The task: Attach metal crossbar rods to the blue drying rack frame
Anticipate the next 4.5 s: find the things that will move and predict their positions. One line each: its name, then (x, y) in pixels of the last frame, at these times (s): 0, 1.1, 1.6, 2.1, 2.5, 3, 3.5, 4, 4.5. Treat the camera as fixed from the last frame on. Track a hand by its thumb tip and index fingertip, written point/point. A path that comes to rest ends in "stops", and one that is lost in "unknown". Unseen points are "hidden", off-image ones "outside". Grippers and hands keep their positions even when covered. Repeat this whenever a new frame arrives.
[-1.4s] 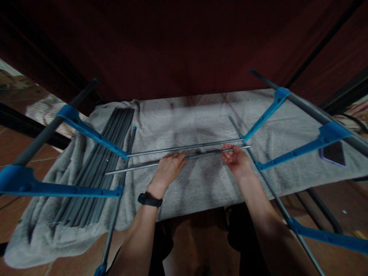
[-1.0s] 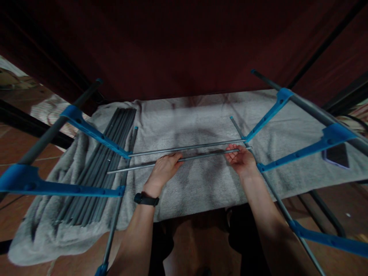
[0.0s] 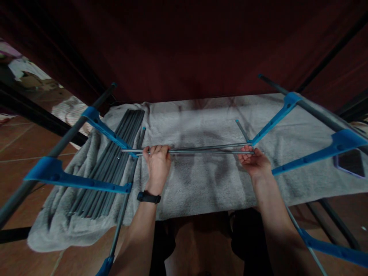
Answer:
gray metal crossbar rod: (190, 153) (163, 145) (153, 115) (203, 133) (187, 154) (185, 160) (184, 161) (190, 161) (192, 161)
right hand: (253, 151)/(252, 148) (227, 155)/(227, 151) (198, 163)/(194, 165) (221, 156)/(221, 150) (226, 157)/(228, 148) (237, 151)/(239, 148) (250, 150)/(252, 148) (260, 154)/(260, 148) (258, 152)/(257, 148)

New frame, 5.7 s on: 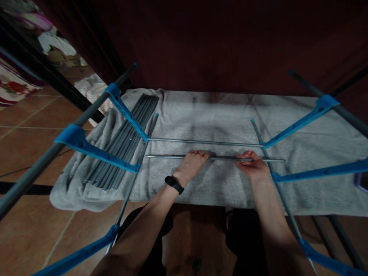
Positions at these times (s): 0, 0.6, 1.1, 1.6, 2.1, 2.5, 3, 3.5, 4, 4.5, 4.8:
gray metal crossbar rod: (212, 158) (213, 153) (207, 153) (201, 152) (195, 153) (196, 155) (199, 157) (201, 158) (201, 156) (205, 157) (206, 156)
left hand: (201, 160)/(207, 160) (194, 154)/(196, 152) (196, 155)/(197, 154) (191, 155)/(191, 152) (190, 156)/(190, 154) (191, 158)/(191, 155) (193, 159)/(193, 156) (197, 160)/(198, 160) (199, 159)/(202, 159) stops
right hand: (248, 155)/(251, 152) (256, 153)/(259, 150) (251, 153)/(255, 151) (261, 156)/(261, 151) (262, 156)/(266, 153) (256, 157)/(260, 155) (258, 158)/(261, 154) (249, 159)/(252, 155) (244, 158)/(247, 155) stops

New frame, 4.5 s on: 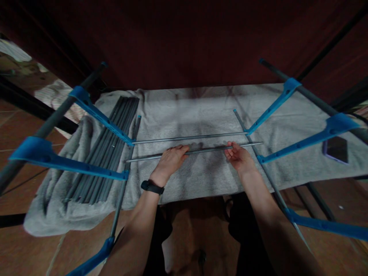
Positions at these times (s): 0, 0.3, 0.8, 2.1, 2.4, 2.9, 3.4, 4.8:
gray metal crossbar rod: (194, 152) (195, 151) (198, 150) (197, 150) (199, 150) (200, 149) (193, 148) (197, 140)
left hand: (186, 156)/(189, 154) (187, 154)/(189, 153) (186, 155)/(187, 152) (187, 154)/(191, 152) (187, 153)/(192, 152) (189, 153)/(194, 150) (177, 152)/(182, 152) (170, 142)/(174, 131)
right hand: (232, 145)/(234, 143) (230, 147)/(232, 143) (232, 145)/(233, 142) (223, 149)/(225, 143) (226, 148)/(226, 143) (228, 148)/(229, 142) (236, 144)/(236, 140) (251, 140)/(249, 138)

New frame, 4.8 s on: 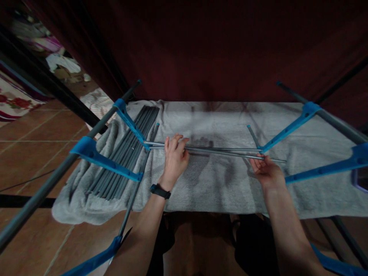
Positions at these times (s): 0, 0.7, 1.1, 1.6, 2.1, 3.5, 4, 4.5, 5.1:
gray metal crossbar rod: (210, 152) (193, 141) (174, 129) (192, 106) (208, 141) (200, 157) (208, 158) (215, 156) (214, 153)
left hand: (185, 151)/(190, 141) (197, 141)/(202, 139) (207, 143)/(210, 135) (191, 135)/(192, 124) (195, 146)/(198, 144) (194, 160)/(196, 158) (190, 162)/(193, 160) (173, 159)/(177, 156) (158, 147)/(151, 141)
right hand: (266, 159)/(264, 156) (254, 159)/(253, 155) (232, 157)/(228, 156) (234, 158)/(235, 154) (239, 162)/(240, 154) (250, 156)/(252, 155) (258, 156)/(260, 155) (266, 157)/(265, 154) (269, 159)/(269, 155)

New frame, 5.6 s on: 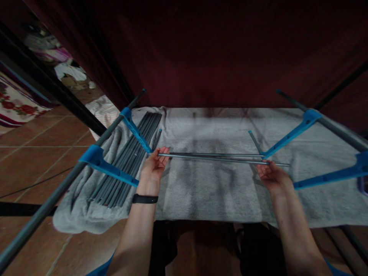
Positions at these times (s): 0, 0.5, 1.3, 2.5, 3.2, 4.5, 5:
gray metal crossbar rod: (215, 159) (216, 159) (216, 160) (204, 159) stops
left hand: (160, 152)/(159, 149) (159, 150)/(162, 150) (148, 153)/(159, 150) (139, 157)/(149, 154) (161, 156)/(161, 154) (185, 157)/(184, 156) (191, 158)/(189, 156)
right hand: (269, 164)/(269, 161) (270, 162)/(269, 162) (268, 164)/(267, 159) (272, 164)/(271, 160) (272, 163)/(271, 161) (251, 164)/(252, 160) (254, 162)/(256, 161)

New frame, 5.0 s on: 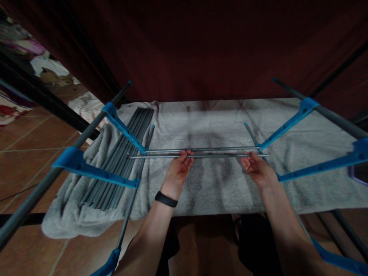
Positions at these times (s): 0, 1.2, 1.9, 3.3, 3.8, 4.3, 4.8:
gray metal crossbar rod: (198, 156) (194, 157) (196, 150) (174, 138) (180, 130) (189, 129) (196, 138)
left hand: (186, 155)/(184, 153) (182, 155)/(182, 153) (189, 145)/(188, 146) (194, 140)/(186, 133) (200, 145)/(191, 134) (199, 147)/(195, 138) (190, 152)/(191, 149)
right hand: (250, 155)/(252, 153) (263, 158)/(262, 154) (267, 161)/(266, 155) (219, 165)/(218, 163) (199, 191)/(195, 188) (211, 174)/(206, 170) (226, 161)/(222, 158)

